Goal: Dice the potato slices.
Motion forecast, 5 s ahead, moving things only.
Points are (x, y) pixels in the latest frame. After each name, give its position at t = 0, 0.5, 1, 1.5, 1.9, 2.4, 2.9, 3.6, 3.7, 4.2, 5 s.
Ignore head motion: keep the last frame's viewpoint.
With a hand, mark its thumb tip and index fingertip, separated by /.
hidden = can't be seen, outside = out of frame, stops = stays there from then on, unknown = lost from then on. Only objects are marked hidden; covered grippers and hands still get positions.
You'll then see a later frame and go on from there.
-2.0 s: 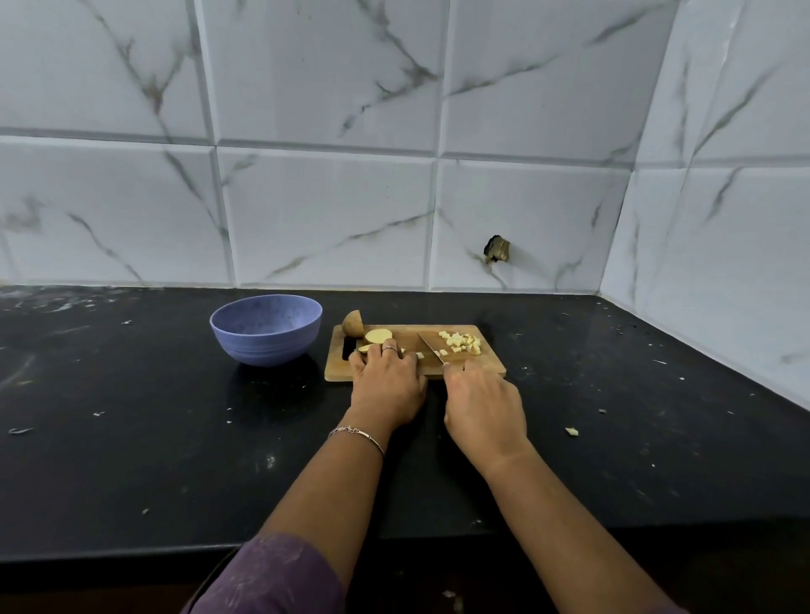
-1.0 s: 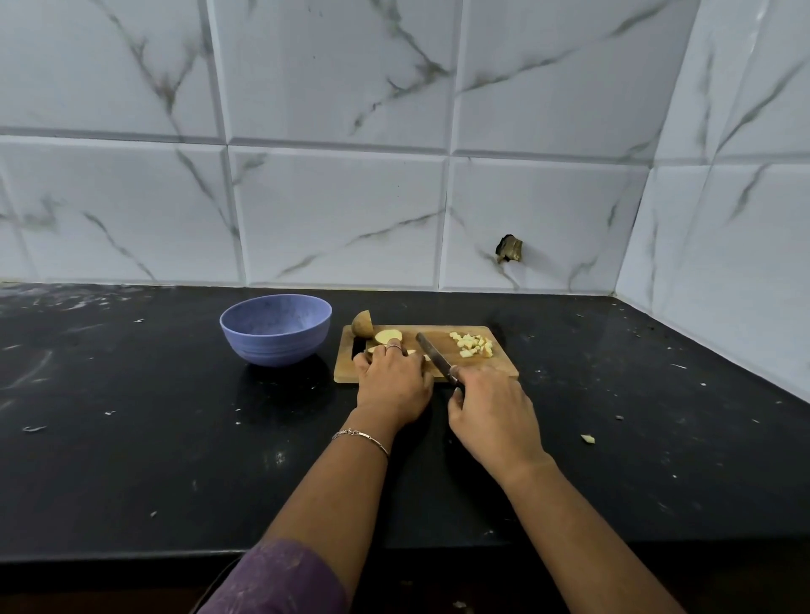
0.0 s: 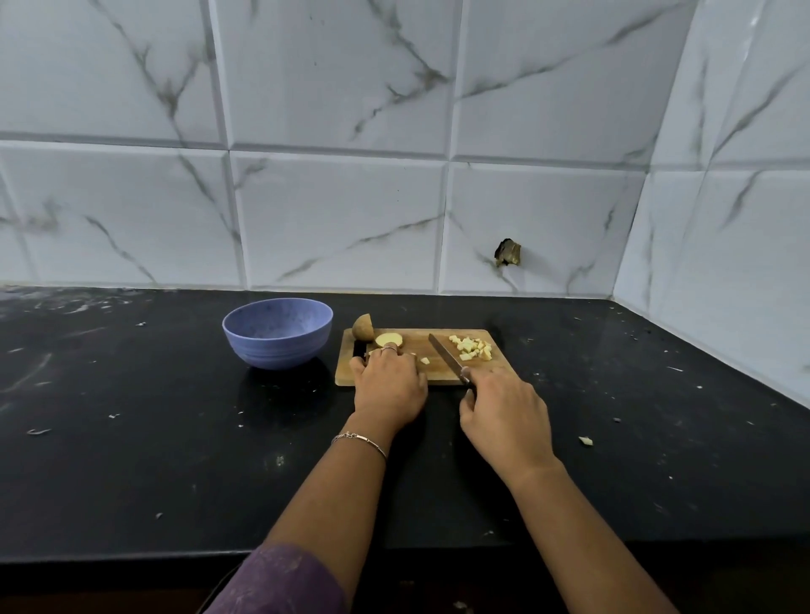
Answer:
small kitchen knife: (453, 363) (443, 382) (458, 373) (470, 364) (452, 353) (450, 359) (454, 362) (455, 361) (455, 363) (449, 362) (448, 364)
left hand: (420, 366)/(411, 368) (407, 365)/(402, 364) (414, 367)/(408, 364) (390, 364)/(390, 357) (406, 356)/(396, 355) (424, 357)/(419, 356) (438, 363)/(441, 355) (441, 369)/(438, 362) (441, 369)/(436, 363) (442, 375)/(434, 361) (433, 369)/(426, 358)
right hand: (467, 380)/(461, 366) (457, 401)/(455, 366) (476, 394)/(467, 376) (490, 383)/(480, 370) (464, 369)/(459, 348) (464, 376)/(460, 350) (471, 380)/(465, 355) (472, 380)/(465, 352) (472, 381)/(465, 352) (459, 387)/(453, 362) (463, 382)/(456, 351)

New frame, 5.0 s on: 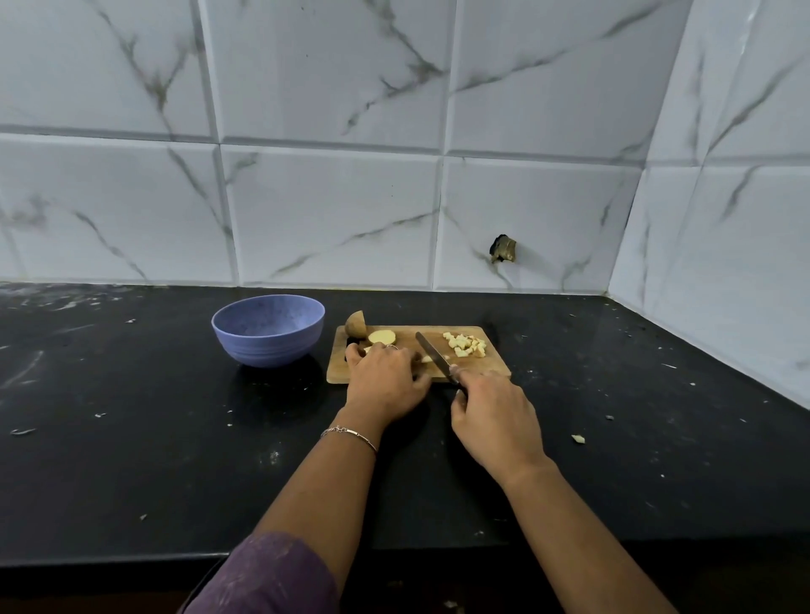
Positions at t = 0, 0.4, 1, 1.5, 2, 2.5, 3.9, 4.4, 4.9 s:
small kitchen knife: (440, 362) (437, 361) (436, 361) (435, 362) (431, 364) (433, 366) (462, 348) (471, 353) (450, 349)
left hand: (425, 367)/(419, 355) (428, 369)/(421, 361) (421, 365)/(420, 356) (423, 368)/(421, 358) (427, 367)/(418, 368) (412, 364)/(404, 361) (422, 348)/(438, 316) (447, 345)/(454, 323) (374, 338)/(382, 315)
right hand: (455, 380)/(449, 349) (450, 384)/(441, 364) (452, 379)/(445, 345) (453, 383)/(441, 358) (451, 389)/(437, 362) (456, 387)/(446, 357) (484, 384)/(470, 338) (488, 381)/(474, 342) (477, 384)/(468, 337)

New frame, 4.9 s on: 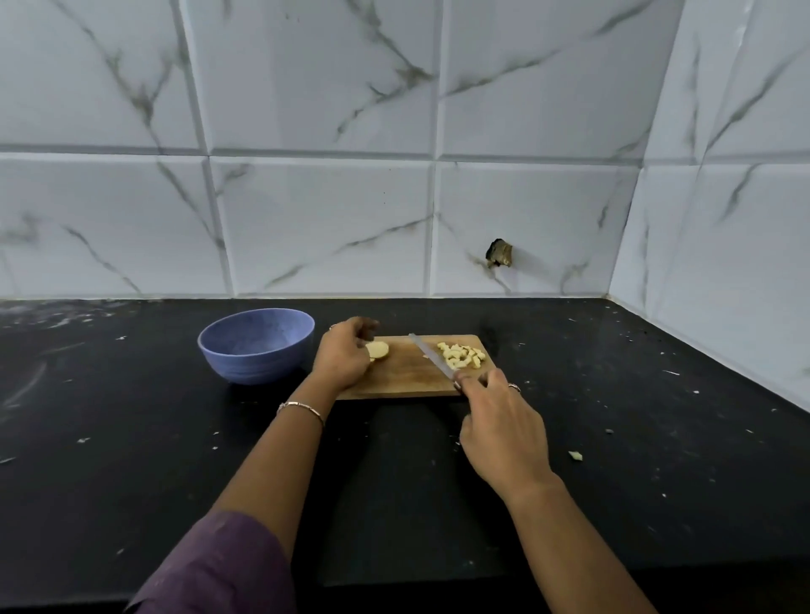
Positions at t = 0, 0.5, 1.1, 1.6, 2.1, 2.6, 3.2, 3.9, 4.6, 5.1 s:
small kitchen knife: (442, 363) (435, 368) (441, 357) (435, 372) (434, 375) (429, 373) (420, 367) (422, 372) (419, 371) (415, 370)
potato piece with brown skin: hidden (367, 361) (409, 371) stops
left hand: (366, 351)/(374, 327) (365, 366)/(363, 358) (400, 352)/(397, 360) (403, 365)/(404, 363) (406, 362)/(407, 364) (406, 363)/(406, 367) (410, 377)/(409, 367) (414, 391)/(409, 361) stops
right hand: (469, 399)/(460, 350) (462, 401)/(454, 356) (458, 385)/(454, 339) (451, 387)/(446, 351) (448, 390)/(442, 356) (443, 392)/(434, 355) (446, 405)/(429, 355) (441, 413)/(434, 357) (441, 389)/(422, 353) (436, 395)/(420, 356)

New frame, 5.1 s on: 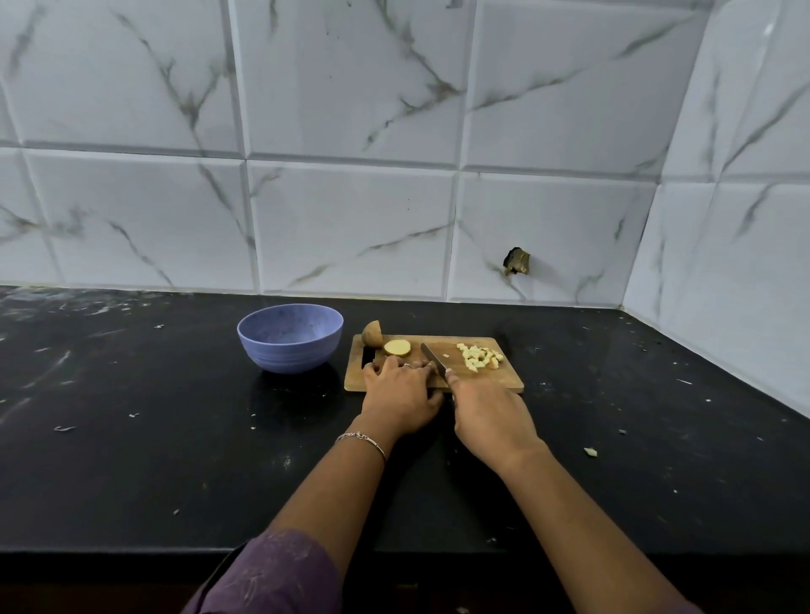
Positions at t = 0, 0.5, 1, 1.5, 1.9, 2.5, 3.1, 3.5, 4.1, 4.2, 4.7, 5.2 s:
small kitchen knife: (439, 366) (442, 368) (438, 364) (435, 366) (432, 365) (434, 374) (455, 358) (461, 339) (457, 340) (457, 340) (458, 335) (454, 358)
left hand: (439, 385)/(433, 361) (440, 385)/(430, 361) (434, 385)/(428, 360) (434, 381)/(429, 364) (434, 380)/(431, 364) (433, 383)/(427, 367) (430, 379)/(424, 359) (445, 365)/(437, 355) (436, 366)/(434, 357) (432, 364)/(427, 358) (446, 358)/(444, 352) (439, 355)/(433, 355)
right hand: (458, 390)/(443, 353) (463, 408)/(451, 354) (459, 407)/(450, 352) (458, 400)/(444, 351) (451, 397)/(436, 352) (460, 405)/(440, 360) (467, 372)/(461, 349) (474, 356)/(466, 337) (469, 356)/(464, 336) (469, 355)/(463, 336) (472, 352)/(465, 330) (468, 368)/(457, 345)

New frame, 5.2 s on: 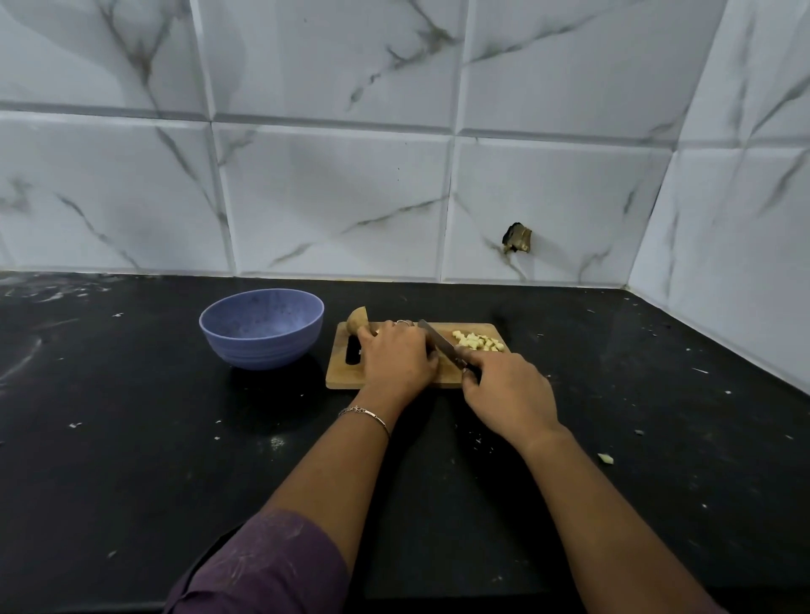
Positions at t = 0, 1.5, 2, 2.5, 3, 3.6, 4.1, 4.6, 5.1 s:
left hand: (433, 345)/(426, 345) (432, 356)/(426, 355) (428, 352)/(424, 348) (431, 356)/(429, 352) (411, 341)/(417, 333) (394, 350)/(392, 325) (404, 355)/(386, 355) (392, 350)/(385, 347) (385, 350)/(382, 344)
right hand: (466, 362)/(453, 335) (468, 379)/(453, 338) (458, 368)/(446, 330) (460, 372)/(443, 341) (463, 367)/(449, 332) (486, 373)/(469, 338) (470, 365)/(455, 327) stops

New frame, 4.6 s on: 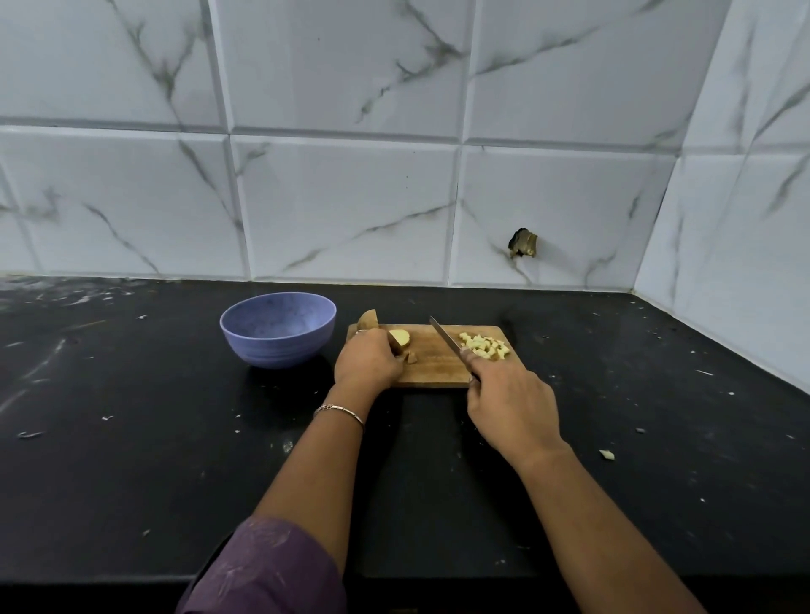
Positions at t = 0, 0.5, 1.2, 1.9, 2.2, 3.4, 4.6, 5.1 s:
left hand: (401, 350)/(394, 348) (394, 351)/(391, 345) (400, 341)/(407, 338) (438, 344)/(432, 345) (439, 344)/(429, 344) (429, 345)/(429, 345) (414, 331)/(417, 330) (388, 337)/(399, 322)

